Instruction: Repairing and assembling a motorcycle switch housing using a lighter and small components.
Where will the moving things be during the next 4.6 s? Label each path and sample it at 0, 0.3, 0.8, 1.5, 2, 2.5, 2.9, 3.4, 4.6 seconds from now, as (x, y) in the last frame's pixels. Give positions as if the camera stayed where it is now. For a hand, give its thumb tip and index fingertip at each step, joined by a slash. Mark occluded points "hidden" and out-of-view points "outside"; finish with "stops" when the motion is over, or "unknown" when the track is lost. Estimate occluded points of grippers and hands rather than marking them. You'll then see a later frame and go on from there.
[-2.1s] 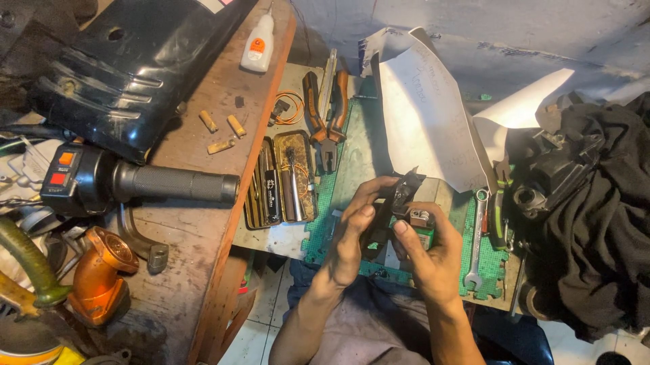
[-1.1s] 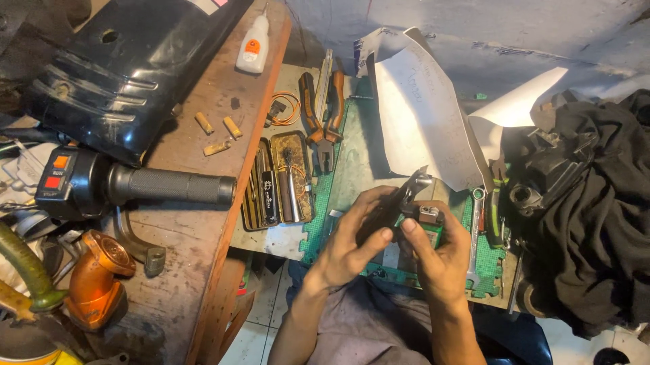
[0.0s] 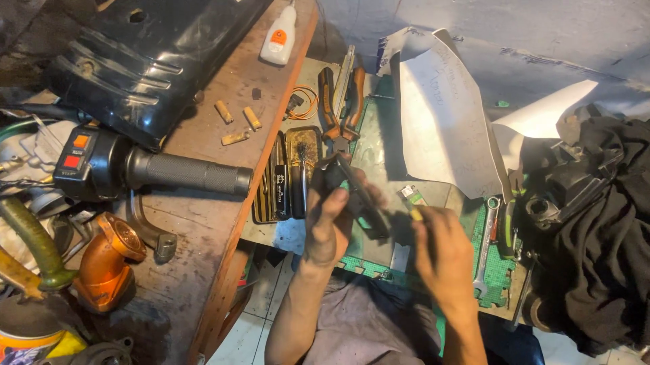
black plastic switch housing: (355, 198) (363, 209) (373, 208) (382, 217) (404, 228) (400, 203) (375, 188) (394, 211) (389, 209)
yellow utility knife: (417, 218) (428, 226) (429, 237) (417, 235) (452, 245) (469, 250) (426, 242) (443, 234) (445, 241)
left hand: (346, 197)/(350, 158) (362, 207)/(359, 167) (379, 212)/(374, 172) (378, 216)/(386, 180) (416, 249)/(392, 204) (348, 224)/(352, 187) (372, 192)/(383, 160) (386, 227)/(396, 168) (403, 231)/(388, 174)
right hand: (417, 224)/(419, 206) (433, 224)/(418, 211) (426, 237)/(421, 205) (419, 229)/(414, 203) (406, 255)/(427, 215) (432, 245)/(465, 220) (425, 234)/(412, 208) (419, 209)/(421, 193) (422, 211)/(426, 197)

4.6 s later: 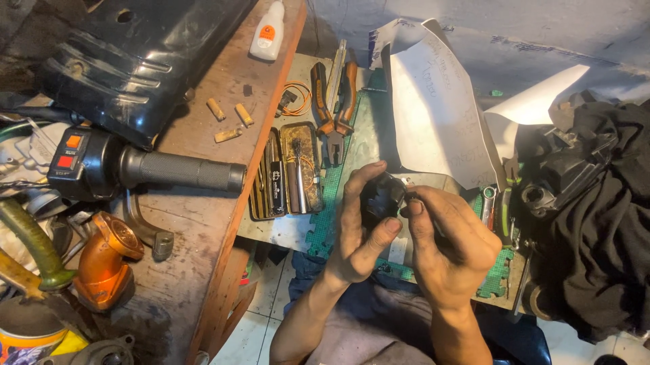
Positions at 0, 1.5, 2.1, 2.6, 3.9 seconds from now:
black plastic switch housing: (382, 200) (383, 196) (381, 190) (380, 188) (373, 181)
yellow utility knife: (433, 227) (427, 229) (424, 230) (422, 231) (415, 232)
left hand: (396, 221)/(380, 165) (387, 218)/(379, 164) (380, 204)/(375, 158) (380, 203)/(374, 159) (372, 195)/(368, 150)
right hand: (413, 201)/(417, 186) (405, 201)/(411, 185) (400, 196)/(406, 177) (400, 196)/(406, 178) (394, 201)/(401, 184)

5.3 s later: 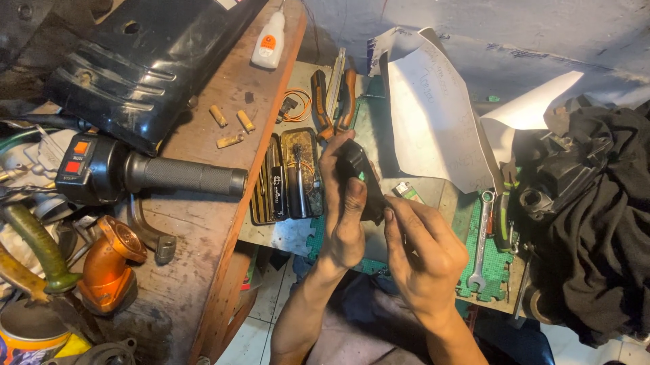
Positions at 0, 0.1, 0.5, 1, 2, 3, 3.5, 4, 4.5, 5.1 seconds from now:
black plastic switch housing: (361, 180) (360, 181) (362, 181) (360, 180) (348, 175) (349, 173) (350, 177) (349, 180) stops
yellow utility knife: (407, 241) (407, 242) (408, 242) (407, 241) (397, 244) (411, 249) (409, 250) (407, 251) stops
left hand: (353, 183)/(349, 136) (353, 184)/(350, 135) (356, 185)/(349, 135) (354, 184)/(348, 135) (332, 175)/(330, 129) (320, 157)/(338, 122) (335, 168)/(353, 135) (349, 184)/(345, 151) (354, 190)/(337, 138) (349, 188)/(339, 140)
right hand: (388, 213)/(392, 196) (388, 213)/(393, 196) (390, 216)/(392, 198) (387, 215)/(389, 196) (382, 222)/(383, 201) (394, 222)/(399, 205) (388, 224)/(391, 208) (386, 227)/(390, 209) stops

